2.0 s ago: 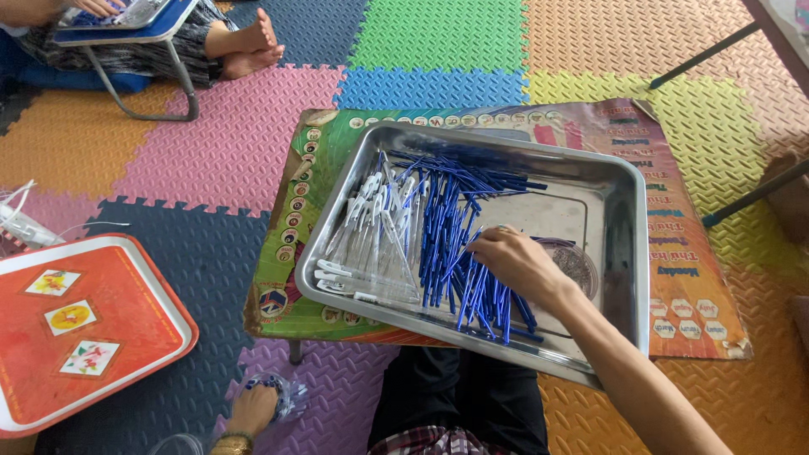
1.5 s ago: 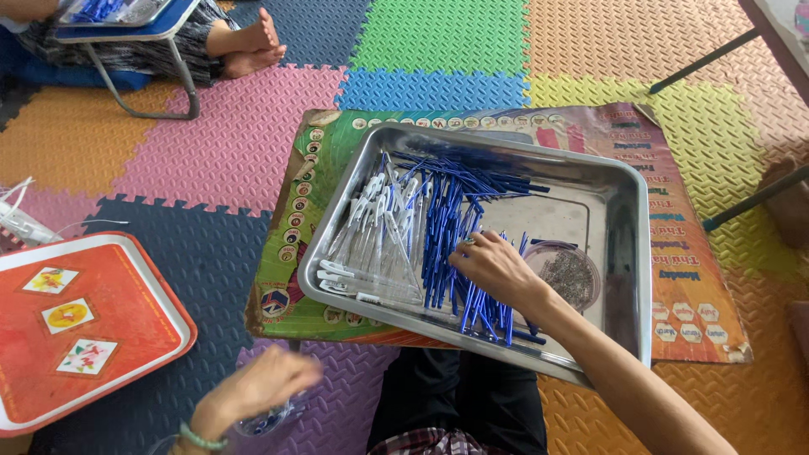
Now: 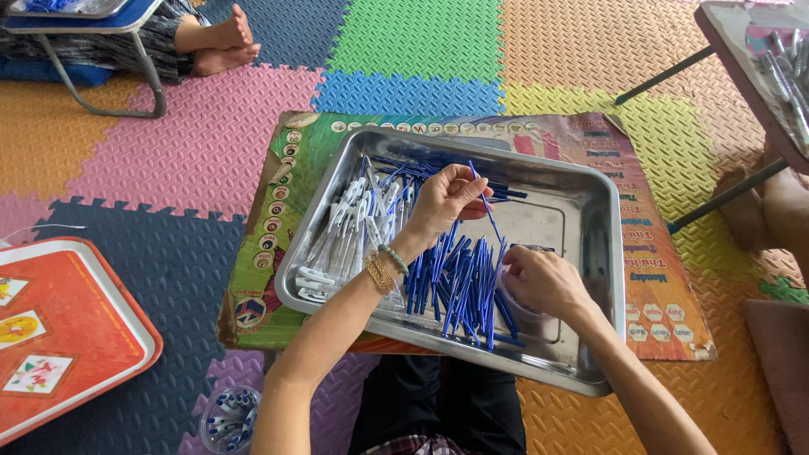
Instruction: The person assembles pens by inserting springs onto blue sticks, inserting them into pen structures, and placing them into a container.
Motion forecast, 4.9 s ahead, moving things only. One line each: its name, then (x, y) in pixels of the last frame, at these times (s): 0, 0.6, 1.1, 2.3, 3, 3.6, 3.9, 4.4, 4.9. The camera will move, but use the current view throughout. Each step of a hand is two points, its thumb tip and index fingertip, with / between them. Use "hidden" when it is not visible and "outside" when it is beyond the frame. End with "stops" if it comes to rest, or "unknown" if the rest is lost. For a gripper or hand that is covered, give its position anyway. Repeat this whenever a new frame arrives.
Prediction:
thin blue pen refill: (485, 202) (494, 210) (496, 217) (512, 244) (513, 248) (502, 248) (485, 207) (488, 205) (465, 171)
small metal spring: hidden hidden hidden (528, 253) (530, 250) (519, 240) (511, 253) (504, 246) hidden
left hand: (488, 182)/(482, 181) (494, 193)/(488, 191) (497, 198)/(491, 196) (523, 249)/(524, 250) (525, 246)/(524, 249) (517, 232)/(515, 231) (489, 188)/(491, 188) (487, 186)/(488, 181) (477, 177)/(481, 168)
right hand: (508, 278)/(504, 265) (516, 266)/(515, 257) (522, 275)/(527, 266) (524, 256)/(532, 252) (540, 250)/(549, 244) (522, 247)/(524, 236) (515, 260)/(516, 249) (510, 259)/(509, 249) (483, 215)/(492, 207)

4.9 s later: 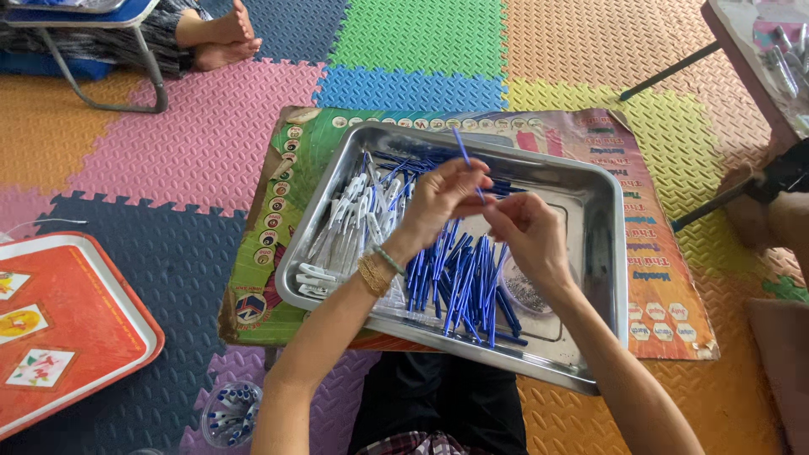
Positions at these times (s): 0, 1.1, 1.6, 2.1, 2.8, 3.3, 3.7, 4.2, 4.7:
thin blue pen refill: (469, 167) (407, 128) (411, 127) (425, 133) hidden hidden hidden hidden hidden
clear pen barrel with white clip: hidden (445, 208) (449, 211) (450, 211) (460, 187) (454, 179) (445, 166) stops
left hand: (481, 173)/(485, 164) (416, 129)/(416, 113) (422, 134)/(424, 116) (435, 145)/(438, 124) (473, 185)/(481, 158) (462, 169)/(477, 153) (450, 157)/(461, 144) stops
right hand: (486, 212)/(495, 204) (449, 225)/(446, 204) (454, 225)/(454, 207) (453, 225)/(454, 208) (475, 202)/(485, 177) (524, 257)/(522, 251) (505, 218)/(503, 213) (482, 188)/(476, 177) (504, 183)/(493, 189)

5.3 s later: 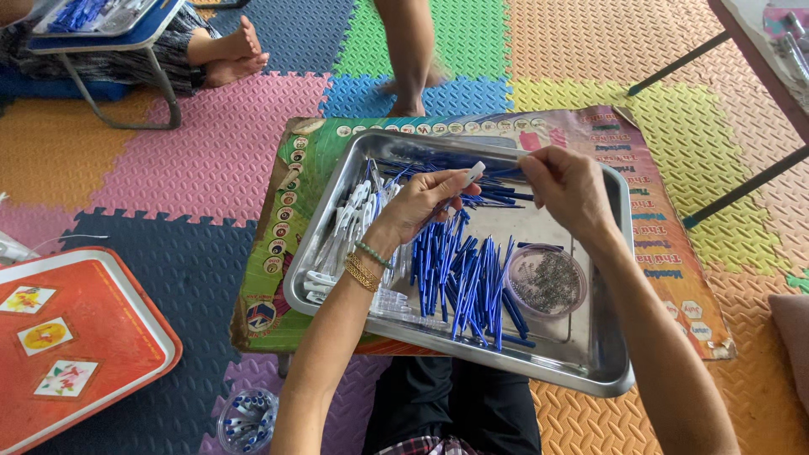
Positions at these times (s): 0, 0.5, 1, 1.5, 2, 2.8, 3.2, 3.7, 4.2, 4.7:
clear pen barrel with white clip: (458, 187) (465, 199) (468, 204) (467, 206) (468, 204) (468, 199) (467, 197) (336, 181) hidden hidden
dark blue pen plunger: (509, 171) (514, 173) (515, 179) (511, 173) (514, 153) (506, 153) hidden hidden hidden hidden
left hand: (466, 176)/(476, 169) (474, 187)/(486, 182) (475, 195)/(491, 186) (475, 192)/(492, 184) (475, 187)/(494, 176) (471, 183)/(491, 171) (473, 182)/(489, 168) (343, 190)/(356, 154) (222, 424)/(214, 433) (239, 421)/(245, 421)
right hand: (525, 163)/(520, 171) (529, 157)/(530, 168) (523, 169)/(520, 173) (521, 153)/(509, 158) (518, 147)/(526, 132) (499, 147)/(519, 131) (490, 167)/(493, 165) (541, 196)/(540, 177) (531, 235)/(526, 227) (495, 267)/(490, 259)

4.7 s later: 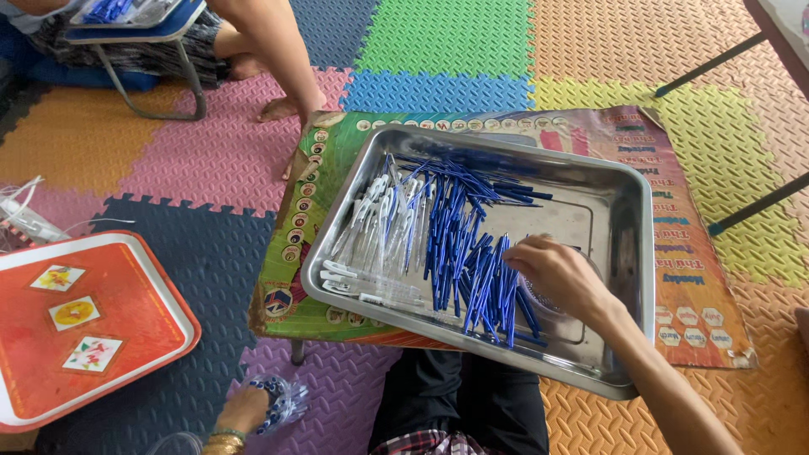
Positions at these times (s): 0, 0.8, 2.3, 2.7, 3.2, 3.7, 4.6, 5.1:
thin blue pen refill: hidden hidden (505, 191) (513, 199) (512, 197) (509, 193) (440, 143) (427, 133)
left hand: (253, 405)/(259, 406) (243, 368)/(230, 367) (512, 189)/(514, 189) (522, 200)/(525, 201) (521, 197)/(524, 198) (517, 193)/(521, 191) (435, 135)/(446, 127) (428, 130)/(435, 119)
right hand: (510, 264)/(505, 256) (500, 261)/(481, 258) (551, 276)/(542, 263) (546, 262)/(546, 248) (544, 254)/(545, 241) (543, 252)/(544, 240) (433, 224)/(441, 220) (440, 210)/(441, 213)

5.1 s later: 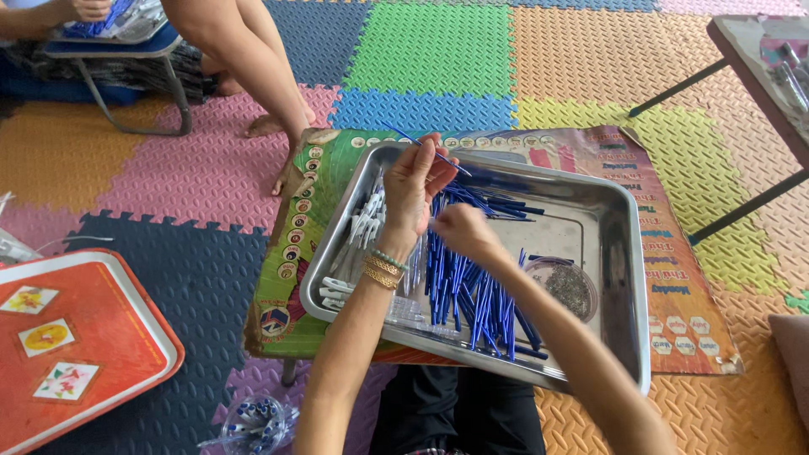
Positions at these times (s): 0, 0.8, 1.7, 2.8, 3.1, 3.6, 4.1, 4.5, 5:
clear pen barrel with white clip: hidden (490, 213) (465, 186) (480, 193) (491, 206) (496, 207) (495, 213) stops
dark blue pen plunger: hidden hidden hidden (546, 189) (569, 186) (563, 184) (553, 189) stops
left hand: (429, 145)/(435, 134) (429, 146)/(435, 136) (474, 173)/(472, 150) (484, 186)/(495, 178) (495, 198)/(506, 193) (499, 205)/(509, 196) stops
right hand: (436, 223)/(437, 226) (525, 256)/(525, 249) (507, 227)/(504, 220) (540, 214)/(553, 165) (557, 194)/(554, 188) (546, 188)/(553, 187) (534, 194)/(537, 188) (554, 180)/(554, 174) (555, 180)/(559, 172)

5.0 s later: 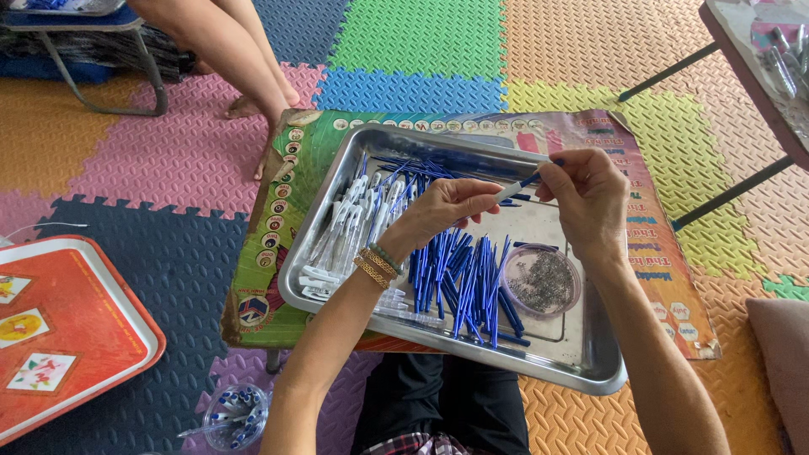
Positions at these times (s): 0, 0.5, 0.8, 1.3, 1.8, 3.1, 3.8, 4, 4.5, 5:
dark blue pen plunger: (540, 174) (539, 173) (537, 173) (525, 171) hidden hidden (521, 182) (521, 183) (521, 187) hidden
right hand: (547, 169)/(551, 160) (542, 167)/(556, 156) (544, 162)/(556, 155) (531, 163)/(541, 146) (514, 175)/(514, 176) (515, 184)/(518, 172) (536, 173)/(541, 167) (516, 188)/(516, 173) (522, 175)/(532, 169) (520, 178)/(538, 172)

